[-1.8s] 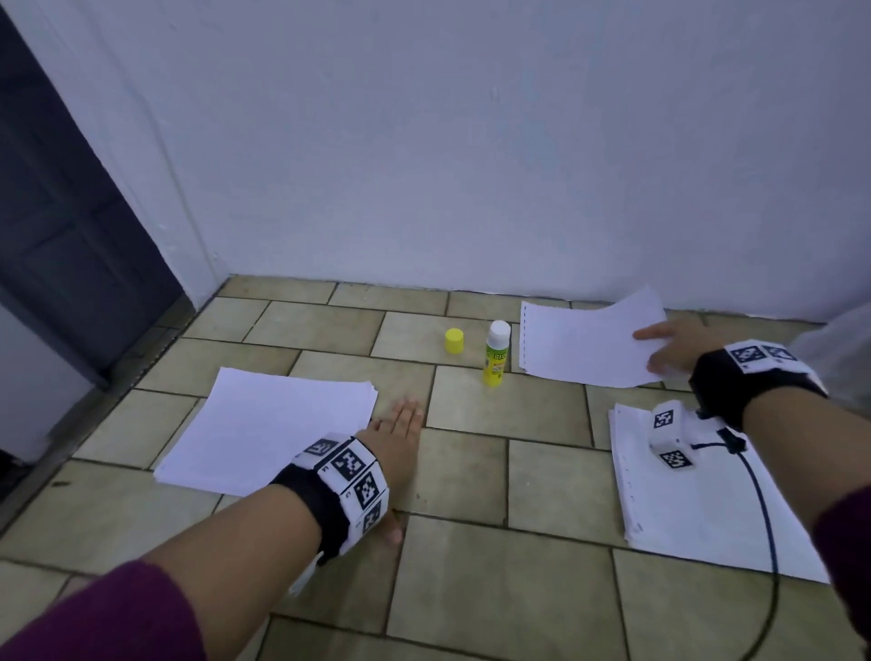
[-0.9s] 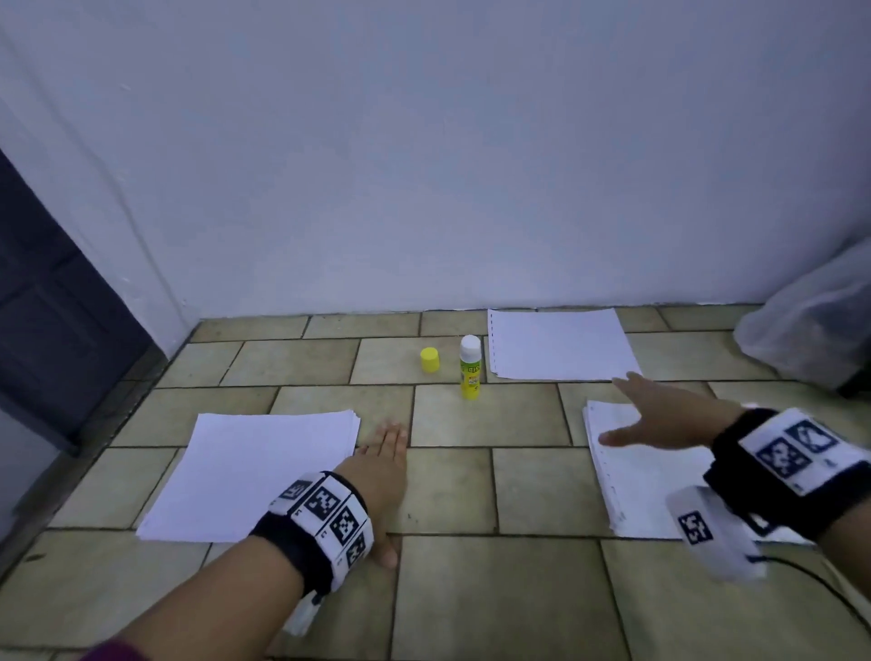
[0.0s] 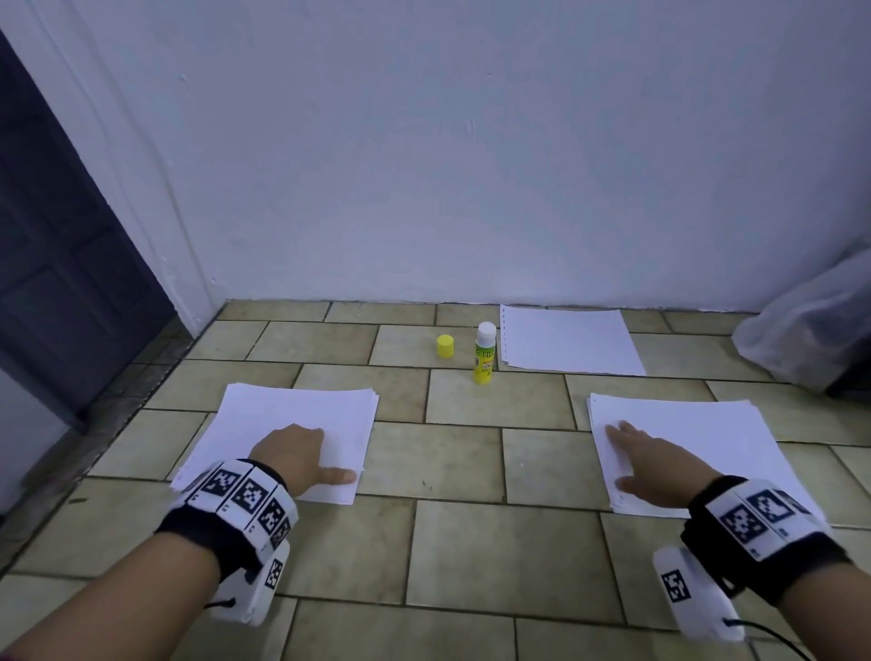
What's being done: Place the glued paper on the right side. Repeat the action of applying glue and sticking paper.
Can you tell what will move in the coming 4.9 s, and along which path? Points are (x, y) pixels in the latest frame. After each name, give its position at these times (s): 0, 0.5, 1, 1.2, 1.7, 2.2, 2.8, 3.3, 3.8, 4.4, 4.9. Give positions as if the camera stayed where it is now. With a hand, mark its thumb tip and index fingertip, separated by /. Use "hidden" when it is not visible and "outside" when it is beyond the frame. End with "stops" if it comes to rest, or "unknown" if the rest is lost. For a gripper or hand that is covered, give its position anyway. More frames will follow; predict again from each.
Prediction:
yellow glue stick: (485, 353) (485, 353) (485, 353) (485, 353) (484, 352) (556, 371) (542, 356) (538, 374) (565, 424) (561, 376) (512, 357)
white perforated paper sheet: (282, 433) (280, 431) (470, 434) (475, 438) (481, 440) (481, 440) (481, 440) (481, 440) (484, 442) (484, 470) (485, 466)
left hand: (355, 470)/(320, 436) (328, 428)/(336, 401) (525, 480)/(506, 461) (475, 463)/(502, 443) (485, 481)/(508, 438) (498, 474)/(512, 429) (510, 478)/(512, 425) (510, 477)/(513, 424) (489, 450)/(511, 421) (493, 482)/(499, 431) (479, 498)/(485, 413)
right hand: (610, 467)/(611, 408) (608, 470)/(603, 411) (626, 435)/(615, 426) (624, 428)/(614, 423) (479, 356)/(490, 331) (545, 382)/(558, 354) (536, 357)/(544, 341) (538, 378)/(535, 362) (560, 434)/(566, 420) (566, 368)/(565, 373) (510, 360)/(517, 345)

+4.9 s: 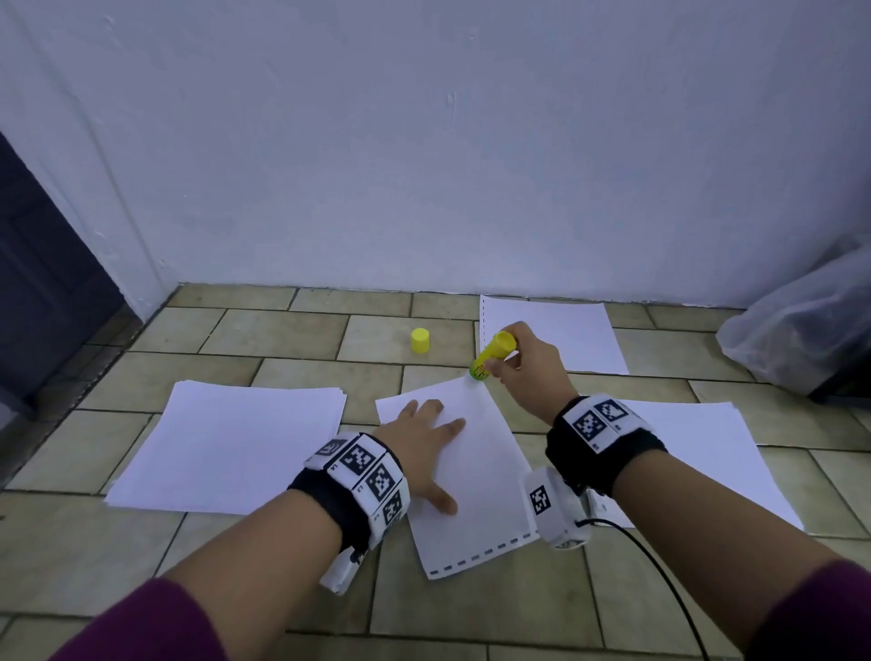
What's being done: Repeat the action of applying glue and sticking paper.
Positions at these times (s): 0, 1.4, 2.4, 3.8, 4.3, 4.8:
yellow glue stick: (491, 356) (542, 433) (495, 383) (516, 383) (462, 373) (551, 435)
white perforated paper sheet: (460, 473) (462, 477) (442, 479) (473, 478) stops
left hand: (453, 509)/(461, 415) (451, 493)/(428, 430) (452, 513)/(458, 438) (451, 484)/(449, 425) (437, 494)/(446, 422) (435, 492)/(447, 426)
right hand: (489, 359)/(497, 343) (548, 408)/(536, 420) (498, 383)/(495, 361) (518, 381)/(528, 369) (459, 378)/(455, 359) (545, 440)/(537, 420)

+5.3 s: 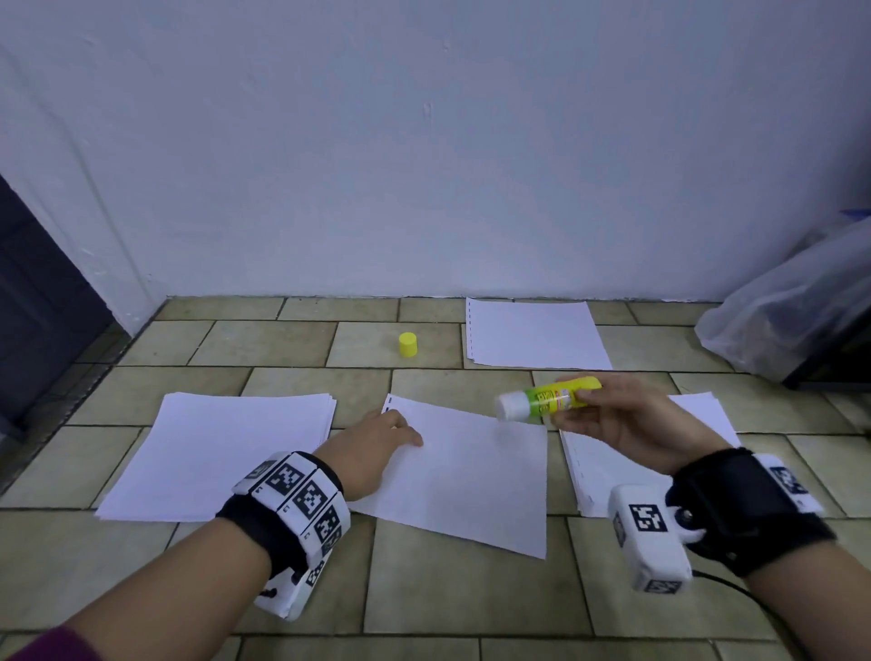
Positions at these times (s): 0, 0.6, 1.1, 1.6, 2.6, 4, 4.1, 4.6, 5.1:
yellow glue stick: (548, 399) (450, 353) (425, 344) stops
white perforated paper sheet: (653, 470) (653, 470) (653, 470) (653, 470) (550, 403) (443, 442) (444, 441) (443, 445) (446, 457)
left hand: (373, 459)/(428, 432) (384, 468)/(401, 420) (384, 467)/(400, 416) (392, 474)/(402, 417) (411, 499)/(404, 413) (416, 511)/(412, 421) (416, 511)/(411, 420) (414, 498)/(409, 422) (386, 513)/(384, 429)
right hand: (578, 406)/(549, 391) (438, 376)/(445, 358) (429, 371)/(429, 348) (580, 449)/(612, 395) (567, 432)/(560, 406) (425, 464)/(452, 447) (425, 465)/(453, 449) (423, 473)/(444, 438) (422, 486)/(443, 442)

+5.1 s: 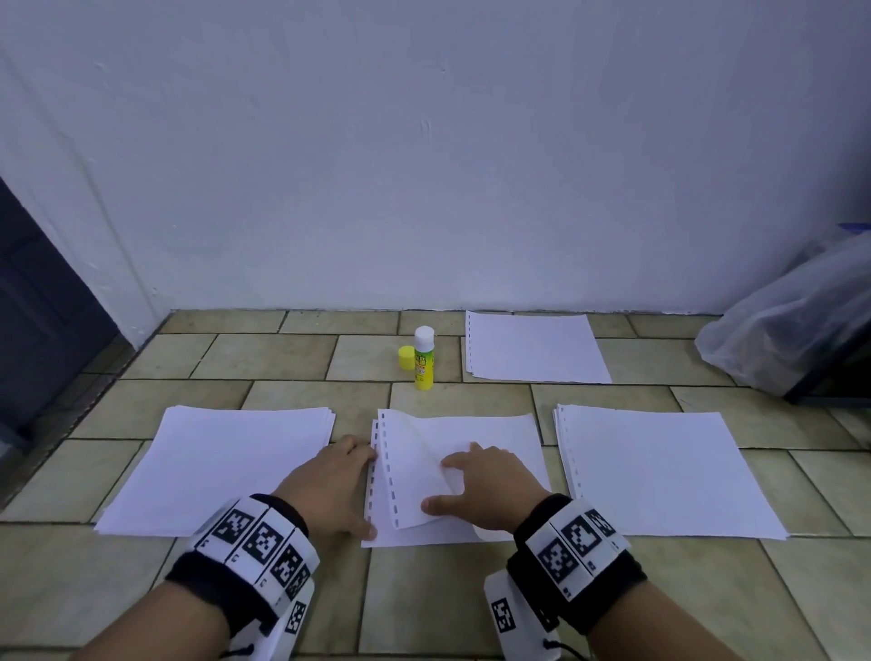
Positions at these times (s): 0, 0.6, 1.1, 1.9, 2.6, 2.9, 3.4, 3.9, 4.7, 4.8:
white perforated paper sheet: (442, 473) (457, 479) stops
left hand: (383, 528)/(382, 443) (382, 530)/(383, 446) (381, 529)/(378, 444) (382, 528)/(377, 446) (368, 527)/(378, 441) (374, 537)/(377, 442) (375, 537)/(375, 438) (371, 535)/(373, 425) stops
right hand: (419, 502)/(440, 457) (409, 516)/(433, 457) (406, 518)/(436, 458) (410, 521)/(438, 458) (419, 517)/(438, 458) (418, 513)/(438, 460) (430, 521)/(444, 460) (417, 483)/(440, 448) (488, 465)/(514, 425) (489, 468)/(514, 429)

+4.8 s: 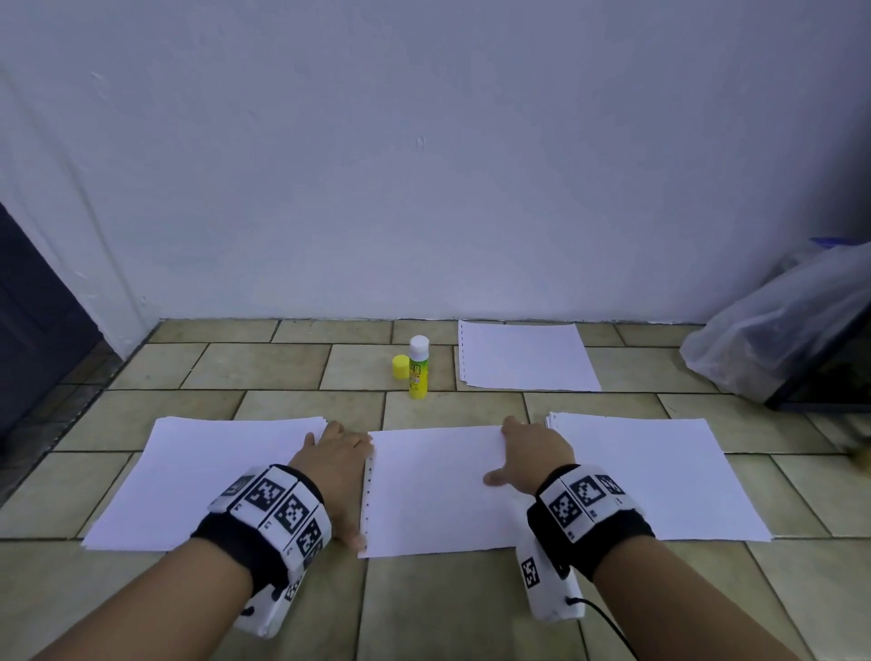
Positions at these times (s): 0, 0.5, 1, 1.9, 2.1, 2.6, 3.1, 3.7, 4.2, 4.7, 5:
white perforated paper sheet: (449, 489) (442, 527) (431, 527) (438, 530) (446, 528) (428, 497) (431, 497) (435, 528) (438, 536) (436, 517) (442, 501)
left hand: (366, 540)/(372, 438) (418, 519)/(412, 483) (395, 526)/(375, 435) (394, 481)/(369, 454) (389, 523)/(402, 472) (388, 548)/(362, 443) (385, 556)/(363, 447) (407, 559)/(372, 492) (407, 553)/(391, 447) (399, 517)/(367, 487) (380, 542)/(382, 480)
right hand: (484, 476)/(508, 436) (469, 480)/(463, 447) (421, 490)/(392, 439) (455, 494)/(452, 449) (424, 496)/(431, 466) (418, 532)/(391, 447) (450, 488)/(463, 424) (455, 492)/(448, 455) (439, 516)/(441, 434) (439, 563)/(446, 486) (483, 532)/(456, 443)

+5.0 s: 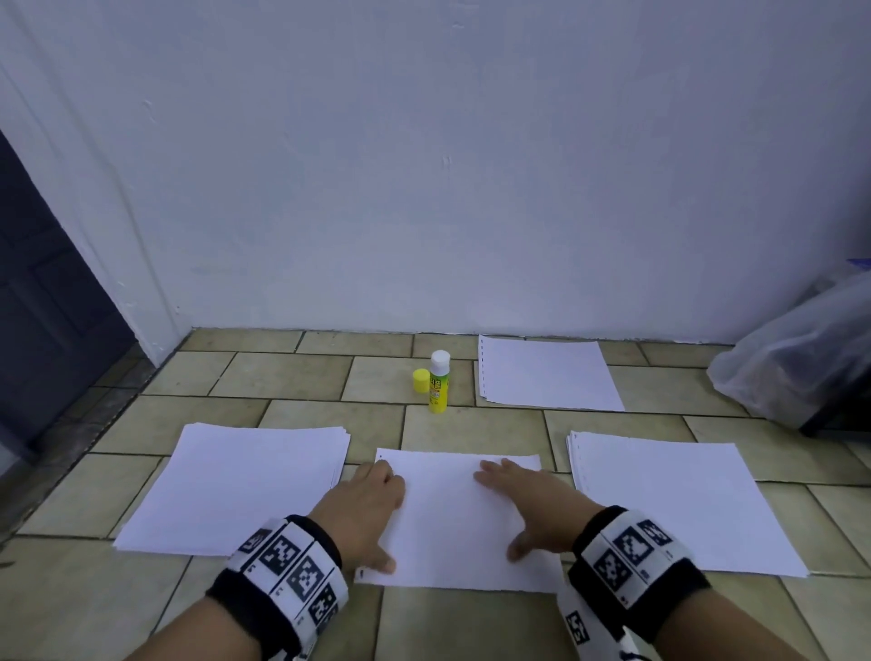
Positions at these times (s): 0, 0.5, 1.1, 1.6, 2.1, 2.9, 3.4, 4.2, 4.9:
white perforated paper sheet: (460, 518) (462, 516) (469, 511) (554, 412) (550, 351) (537, 372) stops
white perforated paper sheet: (238, 488) (238, 488) (238, 488) (238, 488) (238, 488) (238, 488) (238, 488) (236, 490) (425, 488)
left hand: (398, 556)/(401, 493) (401, 569)/(383, 453) (403, 568)/(383, 454) (401, 566)/(382, 456) (397, 566)/(380, 453) (397, 573)/(381, 455) (397, 568)/(380, 454) (308, 524)/(263, 474) (496, 519)/(463, 500)
right hand: (502, 552)/(475, 459) (502, 538)/(520, 431) (518, 537)/(502, 507) (621, 438)/(595, 405) (596, 362)/(586, 343) (583, 395)/(573, 377) (553, 519)/(577, 422) (551, 591)/(575, 460) (582, 466)/(570, 463)

